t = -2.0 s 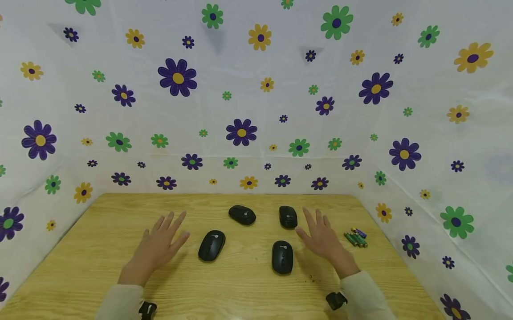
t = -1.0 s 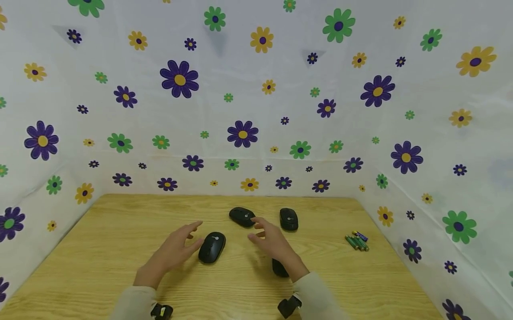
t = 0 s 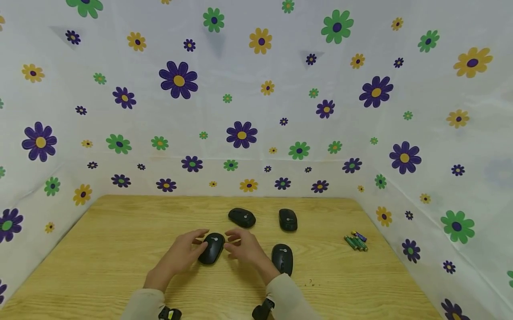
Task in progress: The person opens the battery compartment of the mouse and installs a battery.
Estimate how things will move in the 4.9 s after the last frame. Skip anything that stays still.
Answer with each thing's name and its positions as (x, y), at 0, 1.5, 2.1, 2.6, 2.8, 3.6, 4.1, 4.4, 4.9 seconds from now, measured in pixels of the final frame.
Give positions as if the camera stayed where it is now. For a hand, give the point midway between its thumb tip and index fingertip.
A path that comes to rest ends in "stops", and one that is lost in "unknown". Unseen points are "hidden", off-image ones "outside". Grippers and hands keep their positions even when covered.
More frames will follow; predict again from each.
black wireless mouse: (212, 248) (220, 249) (223, 248) (225, 246) (227, 246) (230, 243) (232, 243) stops
left hand: (211, 235) (223, 242) (231, 241) (232, 240) (232, 240) (235, 239) (237, 236) stops
right hand: (227, 238) (229, 237) (233, 234) (236, 231) (237, 231) (242, 232) (242, 231) stops

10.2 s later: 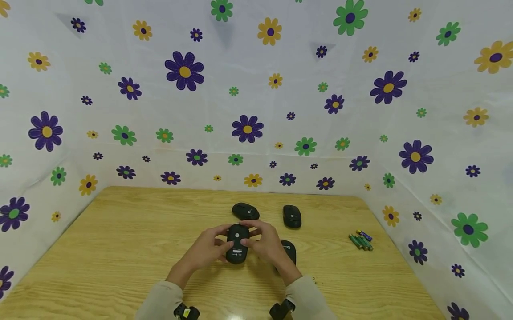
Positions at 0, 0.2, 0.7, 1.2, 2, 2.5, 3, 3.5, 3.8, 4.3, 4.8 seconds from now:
black wireless mouse: (237, 244) (237, 244) (237, 244) (238, 244) (237, 244) (236, 242) (234, 242) (232, 241) (230, 239) (228, 238) (219, 234)
black battery cover: (239, 230) (239, 230) (239, 231) (239, 229) (239, 228) (238, 226) (237, 225) (236, 224) (234, 221) (236, 217) (238, 216)
left hand: (236, 232) (236, 232) (236, 232) (237, 232) (235, 231) (234, 230) (233, 230) (230, 229) (229, 228) (226, 228) (217, 223)
right hand: (243, 230) (243, 229) (243, 230) (243, 229) (243, 227) (241, 225) (241, 223) (239, 222) (239, 219) (241, 214) (243, 211)

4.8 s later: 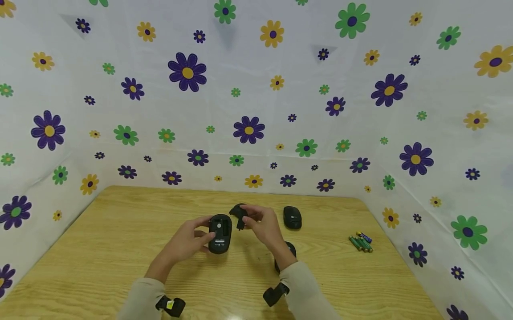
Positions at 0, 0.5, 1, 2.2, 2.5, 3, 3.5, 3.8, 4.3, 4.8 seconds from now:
black wireless mouse: (220, 234) (210, 229) (204, 227) (199, 226) stops
black battery cover: (239, 216) (234, 221) (224, 226) (216, 231) stops
left hand: (218, 224) (208, 219) (202, 217) stops
right hand: (244, 211) (238, 217) (229, 221) (218, 224) (217, 224) (216, 223) (216, 224) (216, 224) (218, 223) (231, 219)

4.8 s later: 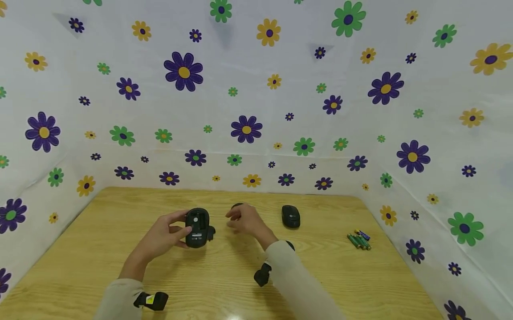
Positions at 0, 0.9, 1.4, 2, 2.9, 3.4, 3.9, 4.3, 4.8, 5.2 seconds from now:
black wireless mouse: (196, 228) (201, 230) stops
right hand: (230, 219) (260, 215) (273, 215) (289, 217) (306, 219) (317, 222) (326, 224) (334, 227) (343, 229) (345, 232)

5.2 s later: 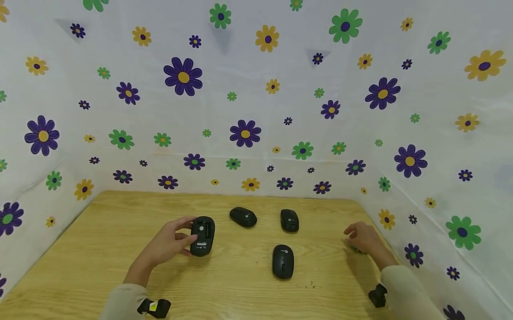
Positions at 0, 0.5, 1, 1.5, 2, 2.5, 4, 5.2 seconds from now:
green battery: hidden (349, 244) (348, 244) (342, 246) (341, 247) (342, 244) (314, 231) (284, 223)
right hand: (344, 235) (344, 237) (343, 238) (340, 243) (338, 242) (338, 239) (308, 224) (283, 217)

